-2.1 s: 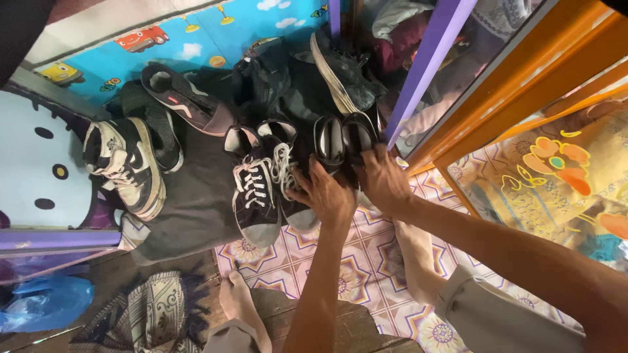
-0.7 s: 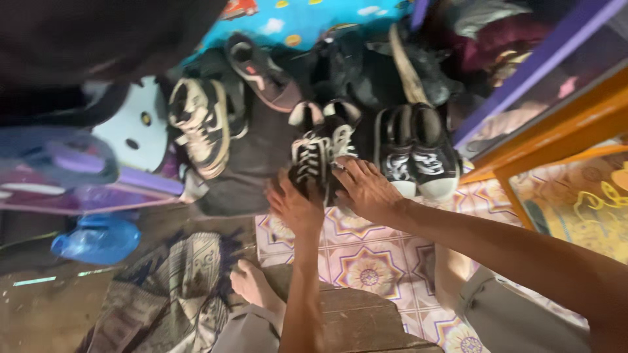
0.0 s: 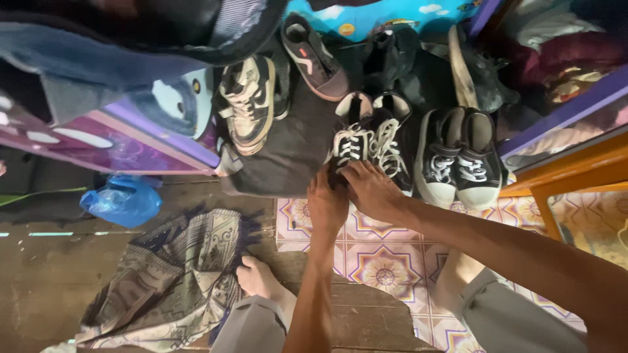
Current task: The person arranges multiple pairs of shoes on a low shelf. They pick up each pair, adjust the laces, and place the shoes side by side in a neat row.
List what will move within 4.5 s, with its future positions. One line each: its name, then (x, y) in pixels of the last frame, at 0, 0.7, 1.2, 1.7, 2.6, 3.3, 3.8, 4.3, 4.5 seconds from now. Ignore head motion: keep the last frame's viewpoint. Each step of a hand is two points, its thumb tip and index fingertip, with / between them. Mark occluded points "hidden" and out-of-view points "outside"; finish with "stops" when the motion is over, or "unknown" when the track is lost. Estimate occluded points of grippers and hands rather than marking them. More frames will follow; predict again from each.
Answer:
white and black high-top sneaker: (247, 103) (247, 103) (252, 102) (268, 108) (304, 171) (299, 168) (299, 162) stops
left hand: (337, 182)/(330, 161) (282, 154)/(253, 141) (256, 137)/(239, 133) (277, 149)/(267, 137) (303, 190)/(299, 180) (297, 195)/(274, 181) (316, 186)/(299, 162) (316, 181)/(296, 168) (314, 178)/(305, 173)
right hand: (350, 191)/(343, 171) (315, 154)/(316, 132) (270, 137)/(280, 112) (278, 140)/(283, 134) (321, 176)/(321, 153) (317, 170)/(320, 166) (322, 174)/(321, 168) (318, 176)/(317, 171) (316, 171)/(312, 166)

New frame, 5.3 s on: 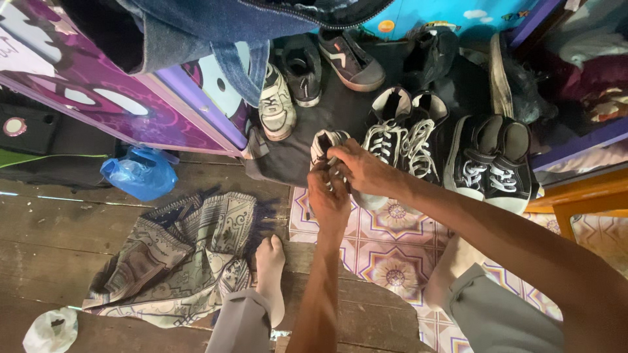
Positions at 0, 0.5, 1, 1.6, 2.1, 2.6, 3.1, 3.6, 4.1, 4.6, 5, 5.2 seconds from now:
white and black high-top sneaker: (330, 157) (328, 154) (382, 170) (400, 154) (397, 170) (398, 163) (394, 169) (389, 169) (404, 176) stops
left hand: (334, 172)/(328, 168) (331, 175)/(324, 164) (378, 167)/(377, 153) (401, 162)/(398, 165) (379, 160)/(384, 159) (410, 172)/(405, 161) (389, 166)/(386, 164) (364, 167)/(364, 160) (370, 173)/(385, 150) (391, 174)/(394, 154) (380, 175)/(392, 161) (391, 188)/(392, 160)
right hand: (340, 168)/(329, 153) (336, 159)/(332, 151) (385, 157)/(388, 148) (412, 173)/(405, 145) (400, 166)/(402, 148) (408, 174)/(407, 152) (400, 173)/(400, 161) (397, 166)/(401, 156) (404, 171)/(403, 158) (408, 170)/(411, 165) (407, 175)/(405, 162) (411, 170)/(407, 159)

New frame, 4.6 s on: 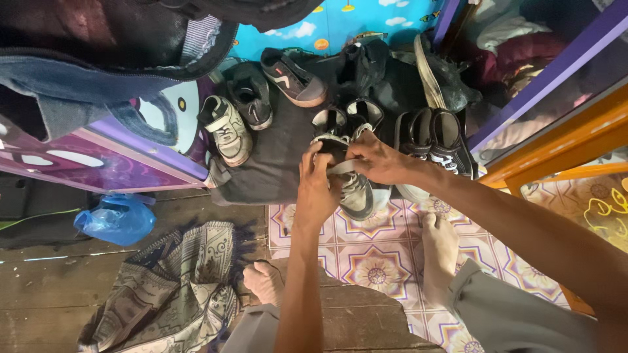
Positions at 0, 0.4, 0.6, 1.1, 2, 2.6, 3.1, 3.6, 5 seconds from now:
white and black high-top sneaker: (347, 180) (345, 181) (346, 180) (347, 178) (343, 177) (342, 177) (365, 162) (371, 163) (374, 153)
left hand: (336, 177)/(332, 159) (328, 180)/(335, 166) (340, 190)/(335, 165) (337, 187)/(337, 172) (322, 178)/(307, 151) (308, 168)/(304, 168) (338, 156)/(336, 156) (340, 161)/(334, 163) (378, 169)/(373, 157)
right hand: (356, 170)/(356, 166) (353, 176)/(349, 164) (355, 171)/(349, 161) (355, 185)/(349, 168) (348, 177)/(354, 161) (332, 180)/(336, 165) (362, 163)/(368, 152) (375, 173)/(379, 142) (397, 160)/(392, 153)

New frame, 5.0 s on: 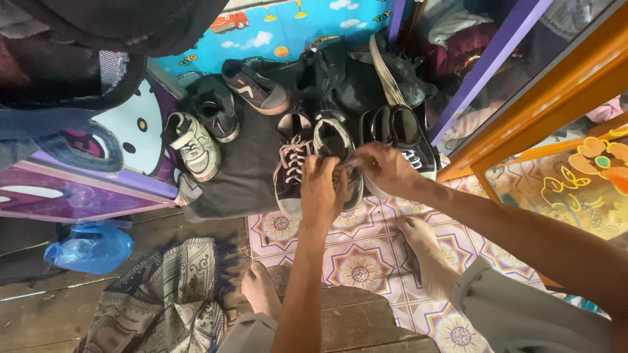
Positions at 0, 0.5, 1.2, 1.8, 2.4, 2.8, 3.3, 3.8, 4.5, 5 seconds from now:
white and black high-top sneaker: (193, 146) (193, 146) (193, 146) (193, 146) (195, 145) (198, 144) (217, 175) (302, 161) (293, 167) (301, 166)
left hand: (343, 172)/(337, 161) (336, 172)/(335, 161) (315, 171)/(315, 158) (222, 189)/(211, 184) (205, 172)/(195, 171) (215, 171)/(210, 178) (234, 208)/(225, 201) (303, 207)/(292, 187) (293, 195)/(277, 172) (295, 189)/(284, 167)
right hand: (362, 161)/(357, 155) (352, 150)/(356, 141) (333, 161)/(329, 152) (244, 177)/(243, 166) (221, 166)/(226, 149) (224, 164)/(231, 155) (239, 188)/(248, 150) (325, 187)/(336, 146) (321, 196)/(329, 158) (326, 186)/(325, 160)

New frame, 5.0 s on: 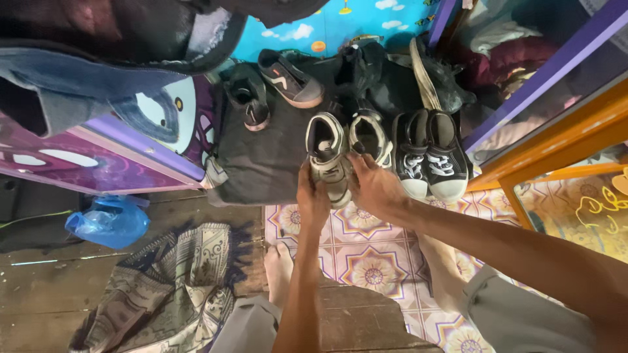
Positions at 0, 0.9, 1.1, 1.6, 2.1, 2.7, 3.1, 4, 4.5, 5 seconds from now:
left hand: (317, 180)/(309, 157) (345, 177)/(330, 166) (343, 174)/(334, 170) (335, 172)/(335, 167) (306, 177)/(309, 170) (311, 166)/(296, 168) (333, 175)/(331, 162) (323, 168)/(315, 164) (330, 179)/(333, 163) (321, 173)/(323, 164)
right hand: (350, 179)/(352, 153) (342, 176)/(354, 175) (343, 174)/(349, 171) (348, 178)/(337, 160) (346, 166)/(347, 156) (348, 171)/(349, 162) (344, 161)/(351, 154) (355, 178)/(337, 164) (350, 171)/(335, 157) (342, 179)/(329, 157)

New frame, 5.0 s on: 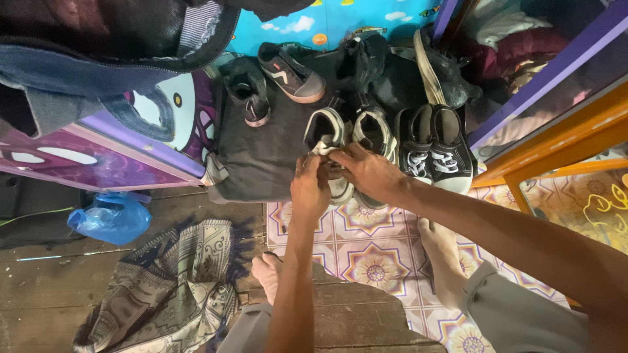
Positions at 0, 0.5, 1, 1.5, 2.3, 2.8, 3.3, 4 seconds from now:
left hand: (322, 167)/(324, 158) (318, 165)/(305, 152) (300, 167)/(298, 167) (309, 158)/(310, 157) (346, 174)/(335, 157) (345, 166)/(334, 147) (328, 165)/(312, 149) (345, 165)/(316, 153)
right hand: (344, 174)/(330, 151) (350, 162)/(346, 143) (338, 160)/(345, 149) (337, 160)/(345, 151) (349, 166)/(350, 164) (352, 159)/(352, 156) (350, 160)/(358, 152) (373, 174)/(402, 159)

